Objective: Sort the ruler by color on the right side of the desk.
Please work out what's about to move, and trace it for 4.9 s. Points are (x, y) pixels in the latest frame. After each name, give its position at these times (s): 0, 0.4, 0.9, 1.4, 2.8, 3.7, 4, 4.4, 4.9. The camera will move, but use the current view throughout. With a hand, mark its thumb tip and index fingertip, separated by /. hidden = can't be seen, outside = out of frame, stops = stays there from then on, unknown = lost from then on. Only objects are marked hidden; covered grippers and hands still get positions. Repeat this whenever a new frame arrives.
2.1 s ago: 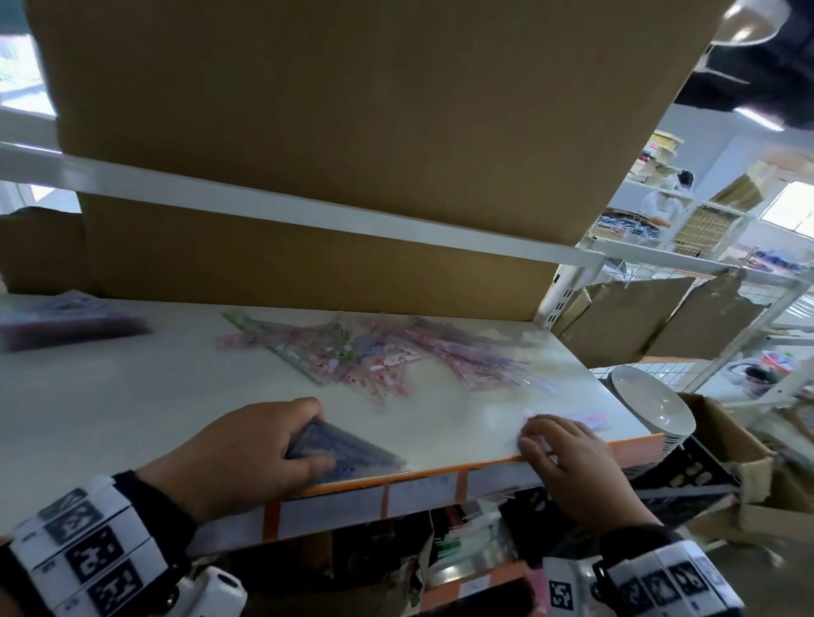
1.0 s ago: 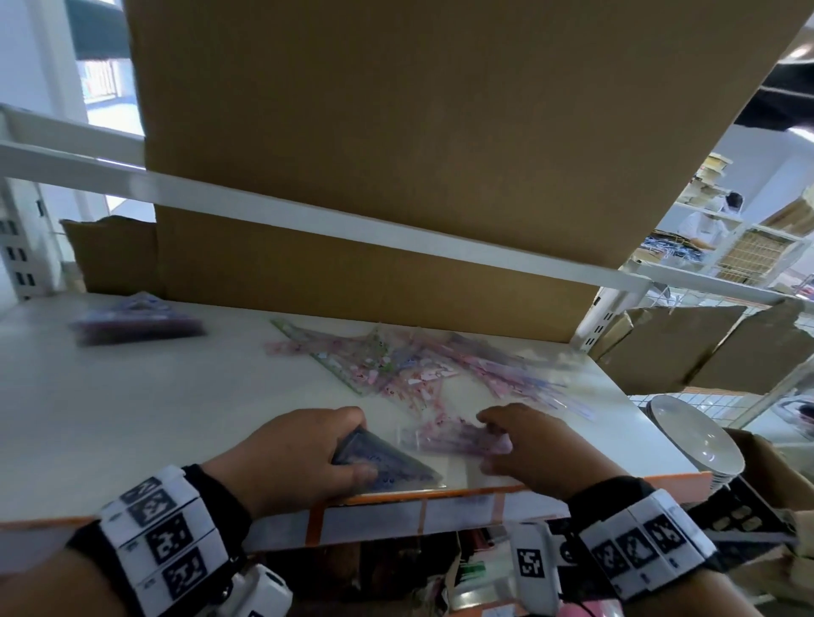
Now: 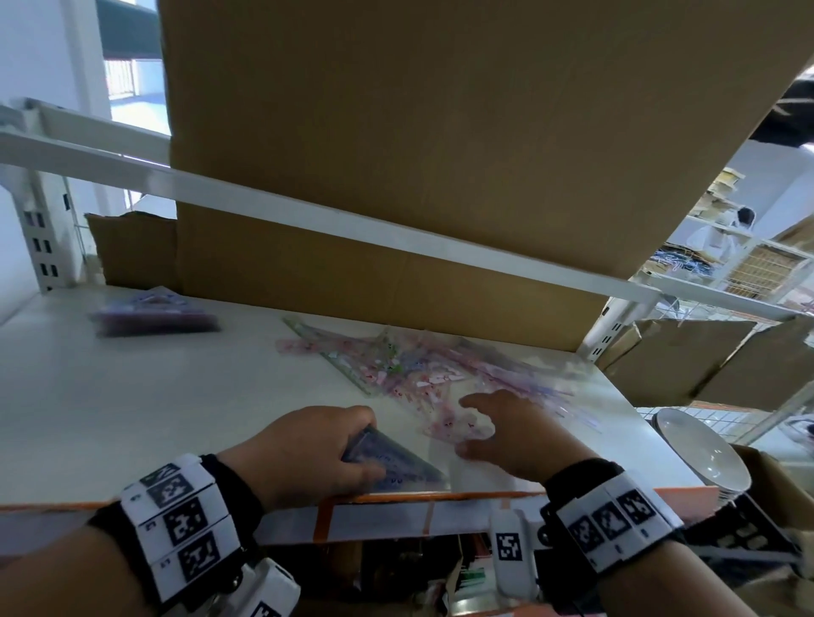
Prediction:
stack of bluish translucent set squares: (389, 463) (389, 463) (390, 462) (388, 461) (233, 441) (290, 446) (308, 446) stops
pink patterned set square: (460, 422) (455, 419) (486, 421) (448, 382) (140, 305) (154, 304) stops
clear set square with green print: hidden hidden hidden hidden hidden hidden (396, 349) (451, 324) (414, 380)
left hand: (389, 466)/(368, 441) (386, 466)/(367, 438) (387, 464)/(362, 439) (384, 466)/(364, 441) (224, 449)/(206, 422) (283, 450)/(258, 429) (306, 447)/(279, 425) stops
right hand: (454, 450)/(458, 399) (449, 447)/(456, 404) (515, 427)/(498, 409) (447, 395)/(441, 349) (150, 332)/(142, 278) (397, 382)/(401, 363) (424, 352)/(410, 349) (482, 299)/(473, 310) (405, 391)/(416, 399)

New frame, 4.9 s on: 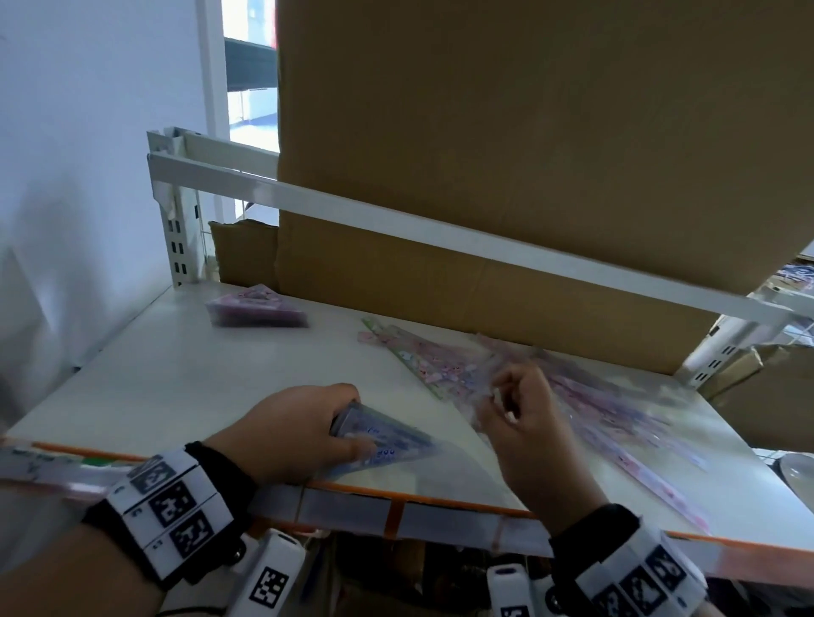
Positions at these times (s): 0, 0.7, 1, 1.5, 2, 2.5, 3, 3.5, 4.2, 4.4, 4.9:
stack of bluish translucent set squares: (378, 439) (364, 430) (371, 430) (375, 442) (382, 442) (379, 441) (377, 442) (376, 441) (382, 448) (381, 448) (392, 449)
clear set square with green print: (490, 388) (372, 430) hidden hidden hidden hidden hidden hidden hidden hidden hidden
pale pink set square: hidden hidden hidden hidden hidden hidden (477, 363) (471, 370) (395, 451) (394, 451) hidden
left hand: (377, 441)/(352, 420) (375, 451)/(360, 414) (377, 451)/(366, 411) (368, 451)/(366, 425) (364, 448)/(365, 423) (361, 448)/(358, 422) (364, 446)/(363, 419) (365, 450)/(358, 425) (380, 464)/(355, 443) (379, 461)/(356, 442) (382, 451)/(365, 431)
right hand: (479, 398)/(492, 407) (390, 450)/(387, 436) (377, 446)/(382, 379) (403, 414)/(394, 389) (408, 377)/(432, 354) (445, 398)/(448, 358) (483, 375)/(482, 379) (492, 394)/(475, 396) (416, 463)/(426, 446) (421, 456)/(424, 450) (448, 418)/(441, 404)

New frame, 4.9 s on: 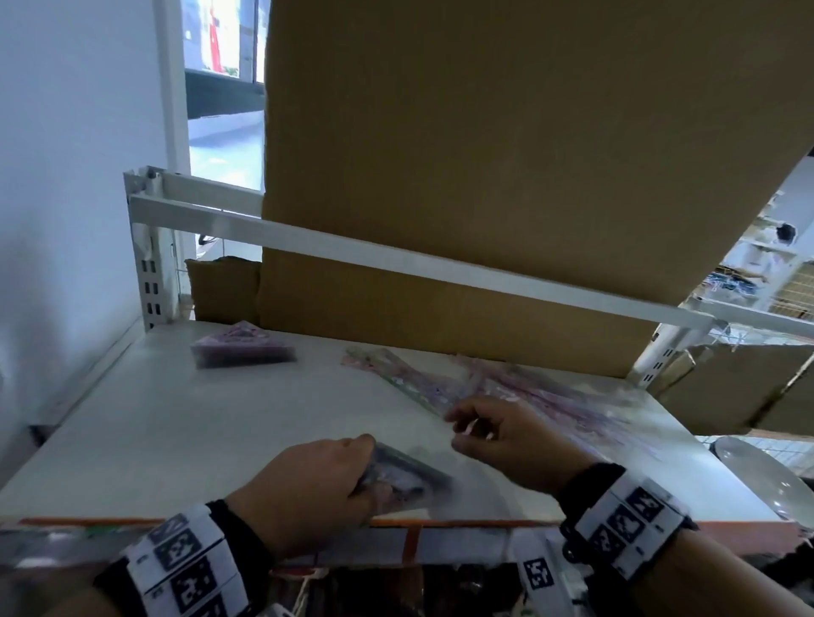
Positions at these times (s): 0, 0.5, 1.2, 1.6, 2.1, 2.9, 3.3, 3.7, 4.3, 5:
pink patterned set square: hidden (484, 401) (502, 407) (487, 456) (408, 489) hidden hidden hidden hidden hidden
clear set square with blue print: hidden hidden hidden hidden hidden hidden (446, 384) (459, 380) (460, 424) (412, 485)
left hand: (395, 480)/(373, 462) (393, 482)/(368, 465) (392, 478)/(370, 466) (400, 487)/(362, 474) (404, 503)/(368, 475) (396, 482)/(378, 454) (394, 486)/(380, 460) (394, 482)/(381, 460) (393, 482)/(374, 461) (404, 506)/(383, 459)
right hand: (453, 441)/(443, 428) (495, 406)/(472, 387) (518, 394)/(512, 394) (501, 451)/(502, 450) (413, 481)/(441, 476) (427, 411)/(437, 419) (456, 408)/(456, 383) (468, 408)/(465, 383) (490, 444)/(480, 421) (437, 503)/(446, 478)

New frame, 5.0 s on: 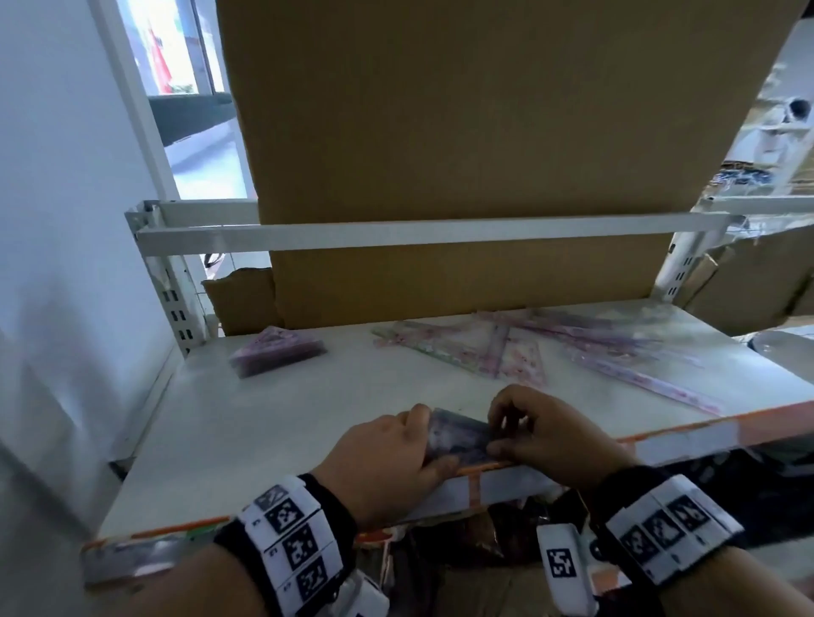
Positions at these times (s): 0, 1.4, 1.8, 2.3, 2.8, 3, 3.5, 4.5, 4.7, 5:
stack of bluish translucent set squares: (458, 438) (491, 428) (490, 429) (490, 431) (495, 430) (495, 429) (488, 431) (462, 413) (465, 411) (485, 410)
pink patterned set square: (521, 361) (535, 364) (547, 373) (555, 378) (563, 330) (566, 314) (499, 424) hidden hidden hidden
left hand: (460, 456)/(430, 420) (464, 429)/(443, 433) (462, 428)/(446, 433) (461, 429)/(445, 431) (462, 429)/(444, 433) (465, 429)/(445, 435) (450, 425)/(437, 430) (474, 429)/(441, 416) (469, 431)/(445, 420) (471, 420)/(447, 411)
right hand: (489, 448)/(493, 424) (545, 374)/(553, 361) (569, 380)/(569, 385) (569, 380)/(571, 385) (595, 357)/(588, 344) (595, 347)/(581, 345) (546, 433)/(550, 434) (467, 448)/(456, 375) (474, 444)/(455, 375) (506, 358)/(528, 363)

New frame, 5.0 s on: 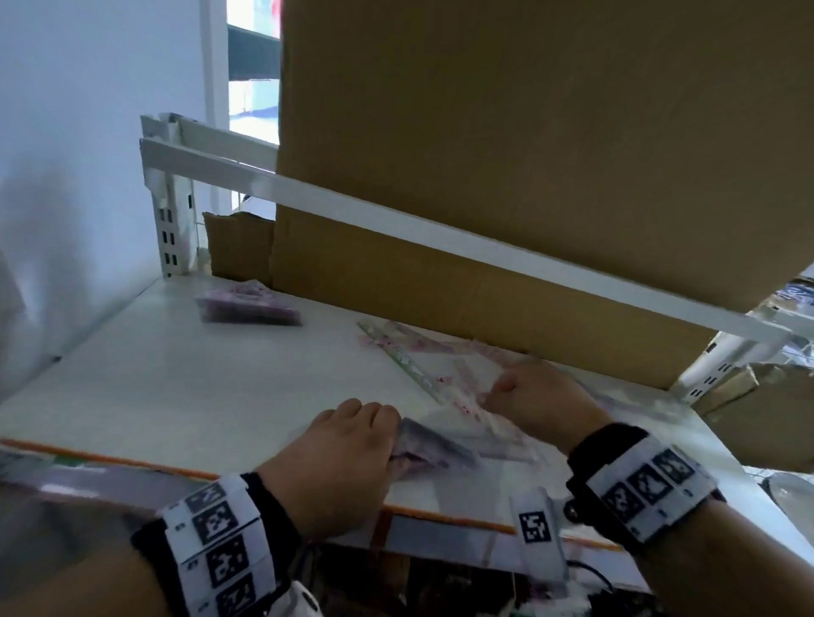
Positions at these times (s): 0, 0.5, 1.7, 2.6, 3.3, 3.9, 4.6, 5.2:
pale pink set square: (468, 401) (460, 395) (483, 371) (430, 461) hidden hidden hidden hidden
clear set square: hidden hidden hidden hidden (414, 337) (432, 347) (434, 384) (460, 401)
pink straight ruler: (420, 345) (420, 345) (420, 345) (420, 345) (420, 345) (419, 365) (418, 390) (426, 387)
left hand: (409, 453)/(390, 433) (406, 452)/(391, 437) (409, 454)/(394, 432) (418, 479)/(388, 448) (412, 451)/(398, 412) (409, 350)/(407, 353) (407, 398)/(409, 366) (433, 365)/(444, 373)
right hand: (478, 399)/(498, 414) (468, 433)/(499, 417) (485, 393)/(490, 368) (449, 469)/(462, 457) (426, 488)/(426, 449) (423, 484)/(435, 465) (426, 480)/(436, 463) (421, 490)/(438, 446)

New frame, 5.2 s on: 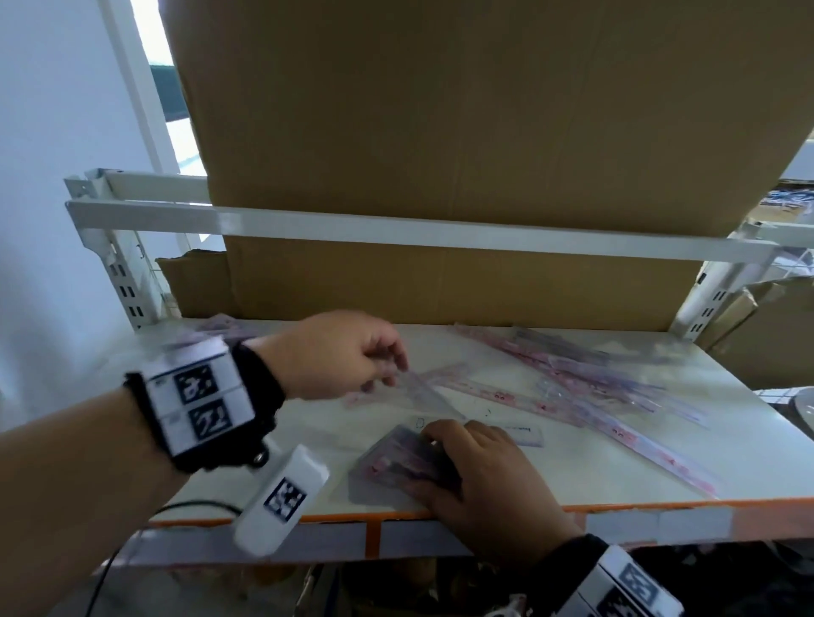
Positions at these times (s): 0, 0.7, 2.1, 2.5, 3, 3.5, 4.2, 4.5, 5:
stack of bluish translucent set squares: (407, 463) (420, 453) (435, 457) stops
clear set square: (426, 394) (422, 443) hidden hidden hidden hidden hidden hidden hidden
translucent purple set square: hidden (600, 379) (588, 372) (571, 369) (469, 398) stops
clear set square with pink print: hidden hidden hidden hidden hidden (607, 387) (577, 399) (583, 403) (565, 396)
left hand: (396, 363)/(409, 369) (418, 448)/(430, 441) (422, 463)/(417, 441) stops
right hand: (404, 491)/(417, 443) (420, 477)/(413, 435) (610, 415)/(616, 384) (638, 353)/(624, 360) (548, 420)/(537, 400) (631, 428)/(627, 376) (616, 412)/(612, 393) (639, 384)/(624, 375) (638, 396)/(627, 410)

